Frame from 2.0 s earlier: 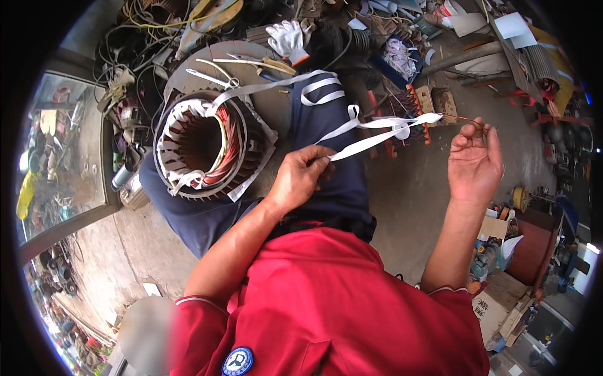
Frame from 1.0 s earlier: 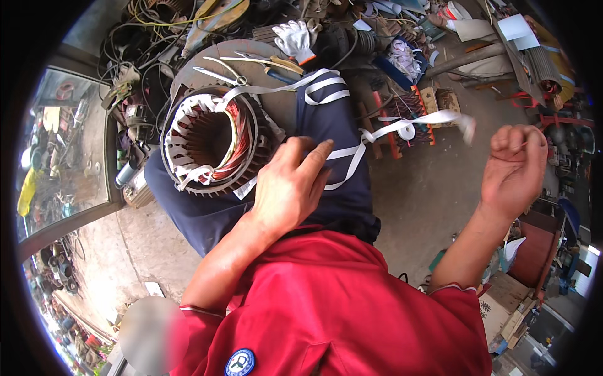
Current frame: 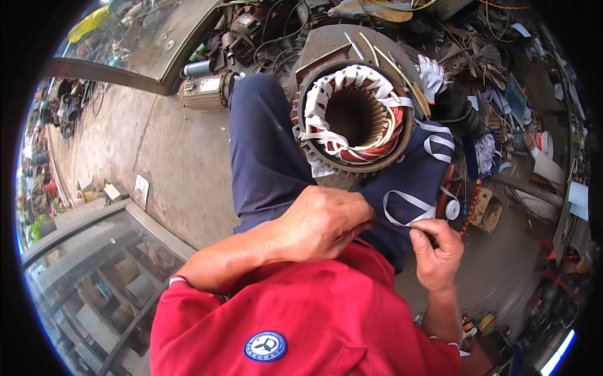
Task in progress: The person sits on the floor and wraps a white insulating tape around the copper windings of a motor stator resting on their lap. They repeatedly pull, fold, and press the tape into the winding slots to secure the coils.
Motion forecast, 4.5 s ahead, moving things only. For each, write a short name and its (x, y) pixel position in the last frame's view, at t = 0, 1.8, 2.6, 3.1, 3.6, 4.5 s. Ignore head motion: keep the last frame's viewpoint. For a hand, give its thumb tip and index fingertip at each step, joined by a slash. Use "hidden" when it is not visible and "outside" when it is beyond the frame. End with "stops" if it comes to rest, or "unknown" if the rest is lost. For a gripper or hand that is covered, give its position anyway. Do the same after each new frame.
white insulating tape strip: (407, 205) (476, 238) (461, 221) (486, 208) (481, 198) (473, 229)
thin red wire lacing needle: (388, 224) hidden hidden hidden (472, 207) (490, 224)
left hand: (363, 227)/(369, 219) (439, 206)/(433, 200) (453, 196)/(452, 201) (487, 193)/(467, 198) (491, 162)/(473, 178) (458, 234)/(469, 224)

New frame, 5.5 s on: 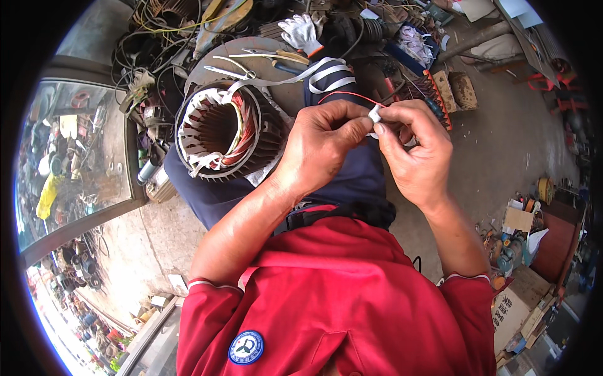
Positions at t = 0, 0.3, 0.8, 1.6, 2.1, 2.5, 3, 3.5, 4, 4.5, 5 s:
white insulating tape strip: (375, 116) (373, 122) (371, 119) (363, 122) (359, 116) (360, 123) (342, 130) (324, 120) (346, 133) (356, 134) (364, 147)
thin red wire lacing needle: (353, 94) (379, 107) (351, 93) (364, 93) (360, 96) (330, 92) (366, 91) (379, 111) (381, 128) (375, 134) (368, 141)
left hand: (371, 121)/(374, 123) (368, 122)/(370, 121) (360, 118)/(362, 123) (351, 114)/(354, 119) (340, 110)/(341, 115) (349, 119)/(352, 120) (328, 112)/(333, 112) (309, 101)/(313, 102) (325, 103)/(338, 114) (344, 127)/(336, 128) (157, 66)/(168, 69)
right hand: (379, 125)/(384, 112) (380, 126)/(378, 120) (371, 130)/(380, 118) (383, 130)/(388, 118) (381, 135)/(385, 128) (359, 137)/(369, 130) (382, 131)/(382, 126) (421, 147)/(417, 144) (408, 140)/(399, 141) (364, 150)/(372, 118) (411, 136)/(413, 137)

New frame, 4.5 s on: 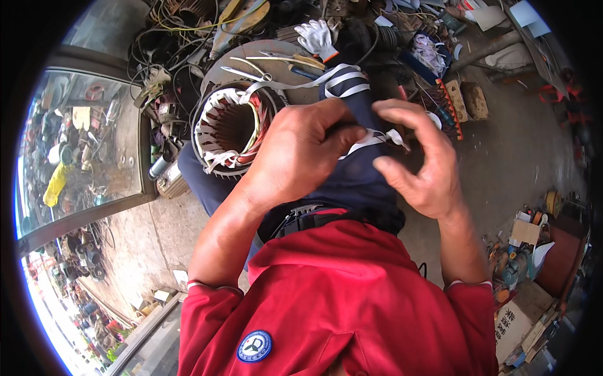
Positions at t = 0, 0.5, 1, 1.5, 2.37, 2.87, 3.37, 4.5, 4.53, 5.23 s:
white insulating tape strip: (369, 139) (377, 153) (371, 161) (329, 164) (312, 164) (312, 164) (312, 164) (341, 153) (344, 153) (351, 150)
thin red wire lacing needle: (388, 140) (382, 146) (374, 153) (316, 179) (283, 86) (289, 74) (279, 78) hidden hidden hidden
left hand: (359, 132)/(351, 133) (180, 61)/(190, 65) (345, 149)/(336, 145) (299, 186)/(289, 174) (294, 196)/(288, 189) (299, 198)/(294, 192) (300, 201)/(295, 194) (241, 127)/(246, 122) (241, 127)/(244, 124) (242, 140)/(246, 131)
right hand: (377, 154)/(387, 124) (423, 144)/(425, 145) (386, 175)/(388, 156) (356, 185)/(341, 178) (303, 89)/(286, 85) (296, 69)/(298, 65) (295, 80)/(289, 73) (270, 81)/(274, 81) (268, 83)/(272, 82) (273, 89)/(277, 84)

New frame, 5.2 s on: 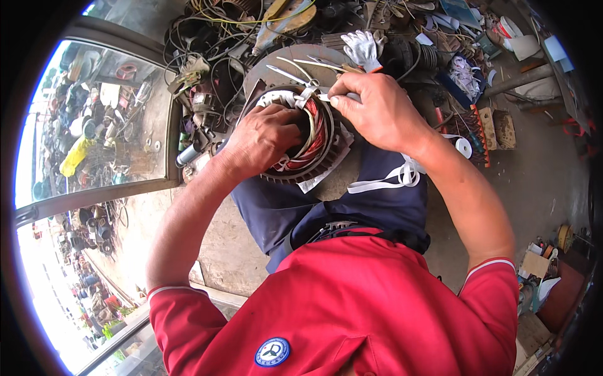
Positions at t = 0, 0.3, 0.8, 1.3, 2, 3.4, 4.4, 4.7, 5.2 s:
white insulating tape strip: (400, 171) (401, 172) (376, 163) (357, 90) (278, 131) (214, 198) (212, 229) (262, 197) (267, 211)
left hand: (289, 144)/(295, 136) (298, 139)/(284, 138) (304, 112)/(293, 117) (165, 204)/(172, 200) (235, 160)/(241, 147) (147, 271)/(140, 276) (140, 272)/(136, 259) (257, 194)/(269, 197) (261, 201)/(270, 208)
right hand: (334, 100)/(336, 95) (334, 95)/(333, 88) (339, 81)/(337, 68) (416, 75)/(404, 66) (327, 113)/(324, 106) (245, 162)/(246, 150) (226, 213)/(232, 210) (212, 292)/(187, 271) (317, 90)/(319, 82)

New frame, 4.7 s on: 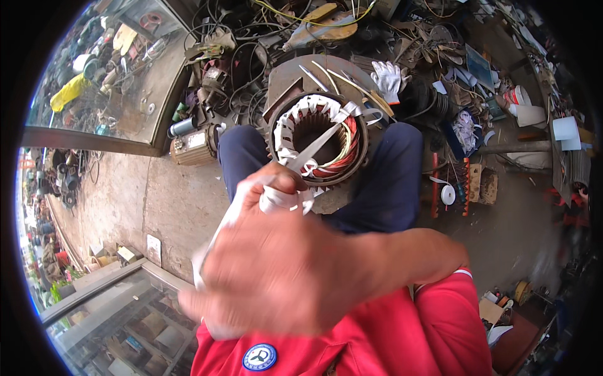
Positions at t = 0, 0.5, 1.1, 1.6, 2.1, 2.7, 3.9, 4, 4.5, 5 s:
white insulating tape strip: (283, 196) (281, 210) (281, 212) (235, 209) (222, 190) (218, 183) (308, 143) (392, 121) (392, 173) (417, 181)
left hand: (286, 192)/(292, 197) (286, 200)/(289, 209) (284, 201)/(283, 212) (193, 214)/(205, 224) (104, 282)/(106, 280) (79, 286)/(79, 283) (80, 223)/(78, 197) (110, 230)/(112, 172) (455, 253)/(476, 235) (414, 191)/(420, 200)
right hand: (242, 294)/(213, 265) (361, 109)/(363, 103) (380, 116)/(381, 111) (359, 93)/(354, 88) (353, 85)/(346, 85) (354, 103)/(354, 98) (564, 141)/(559, 133) (543, 175)/(540, 175) (441, 240)/(440, 241) (416, 214)/(410, 192)

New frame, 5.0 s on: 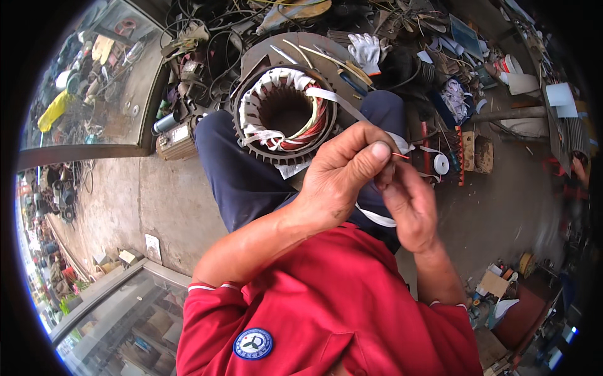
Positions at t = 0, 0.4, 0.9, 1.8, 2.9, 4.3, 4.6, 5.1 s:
white insulating tape strip: (396, 146) (368, 157) (349, 157) (350, 151) stops
thin red wire lacing needle: (399, 156) (316, 200) (324, 189) (366, 114) (346, 95) (357, 98) (355, 103) (357, 92)
left hand: (381, 150)/(391, 161) (320, 176)/(337, 173) (305, 200)/(300, 192) (306, 191)/(304, 182) (304, 192)/(300, 185) (297, 194)/(296, 189) (298, 197)/(296, 192) (290, 194)/(289, 187)
right hand: (394, 179)/(386, 157) (377, 176)/(374, 170) (356, 196)/(348, 188) (391, 139)/(377, 125) (366, 112)/(355, 101) (370, 106)/(371, 106) (366, 108)/(371, 109) (366, 86)/(371, 93)

